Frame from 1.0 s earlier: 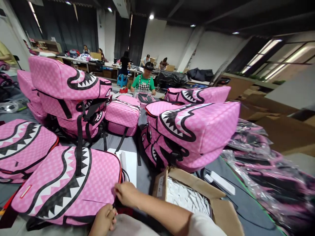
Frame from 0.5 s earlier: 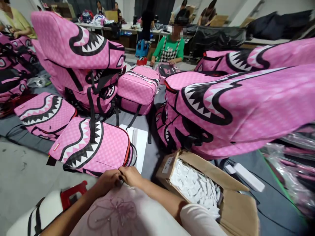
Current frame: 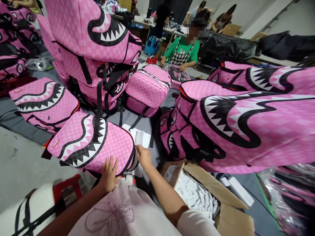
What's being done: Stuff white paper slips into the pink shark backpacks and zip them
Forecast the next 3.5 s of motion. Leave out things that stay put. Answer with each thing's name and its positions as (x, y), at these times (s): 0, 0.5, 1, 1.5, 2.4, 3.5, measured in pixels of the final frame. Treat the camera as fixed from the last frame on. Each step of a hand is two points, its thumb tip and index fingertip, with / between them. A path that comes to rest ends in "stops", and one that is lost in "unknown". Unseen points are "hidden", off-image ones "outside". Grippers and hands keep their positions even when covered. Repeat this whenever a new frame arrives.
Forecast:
pink shark backpack with red lining: (93, 144) (89, 146) (90, 140) (92, 149) (88, 143) (57, 128)
thin white paper sheet: (140, 141) (140, 152) (141, 145) (141, 145) (136, 157) (87, 146)
left hand: (117, 175)/(117, 160) (129, 162)/(126, 147) (128, 158)/(125, 146) (128, 161)/(125, 148) (67, 125)/(71, 122) (60, 118)/(63, 102)
right hand: (136, 149)/(134, 150) (133, 131)/(133, 132) (125, 122)/(124, 120) (142, 156)/(141, 149) (140, 141)/(139, 135) (67, 109)/(82, 118)

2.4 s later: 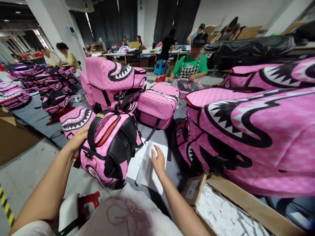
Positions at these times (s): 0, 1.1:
pink shark backpack with red lining: (109, 146) (93, 134)
thin white paper sheet: (150, 167) (110, 143)
left hand: (99, 132)/(100, 132) (95, 128)/(96, 119)
right hand: (153, 151)/(152, 146) (100, 122)/(107, 128)

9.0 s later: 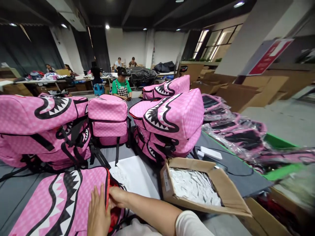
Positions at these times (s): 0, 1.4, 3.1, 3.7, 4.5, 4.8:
pink shark backpack with red lining: (69, 203) (78, 194) (70, 197) stops
left hand: (105, 199)/(101, 183) (69, 181)/(67, 181) (58, 187)/(57, 188) (58, 189)/(60, 191) (61, 189)/(64, 189) unknown

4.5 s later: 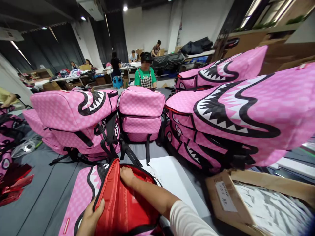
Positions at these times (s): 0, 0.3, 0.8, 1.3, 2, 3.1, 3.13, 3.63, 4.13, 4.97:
pink shark backpack with red lining: (111, 200) (111, 202) (113, 206) (122, 204) (122, 205) (120, 198) (120, 200) (116, 200) (98, 213) (97, 207)
thin white paper sheet: (172, 184) (172, 184) (171, 190) (173, 189) (172, 190) (172, 187) (172, 187) (173, 185) (159, 194) (155, 201)

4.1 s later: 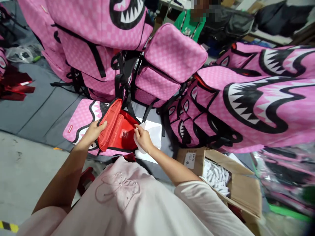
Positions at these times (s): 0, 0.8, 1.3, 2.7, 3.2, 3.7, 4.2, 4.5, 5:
pink shark backpack with red lining: (102, 128) (99, 128) (100, 125) (99, 123) (96, 121) (95, 123) (95, 123) (96, 123) (100, 123)
thin white paper sheet: (149, 138) (143, 141) (137, 133) (133, 135) (131, 134) (131, 129) stops
left hand: (109, 122)/(108, 124) (137, 122)/(133, 125) (126, 121)/(127, 121) (99, 127)/(93, 115) (98, 126)/(92, 115) (100, 126)/(93, 116) (100, 126)/(93, 117) (100, 125)/(92, 116) (95, 121)/(92, 112)
right hand: (137, 129)/(135, 125) (129, 135)/(126, 131) (125, 153)/(126, 149) (117, 135)/(117, 125) (116, 137)/(117, 127) (116, 137)/(117, 126) (114, 142)/(113, 131) (112, 141)/(110, 133) (110, 141)/(110, 130)

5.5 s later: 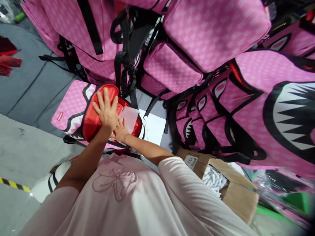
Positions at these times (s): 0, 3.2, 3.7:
pink shark backpack with red lining: (96, 117) (100, 121) (100, 125)
thin white paper sheet: (128, 119) (128, 130) hidden
left hand: (109, 106)/(110, 96) (133, 139)/(128, 144) unknown
right hand: (111, 135)/(112, 122) (138, 140)/(139, 137) (137, 139)/(137, 137)

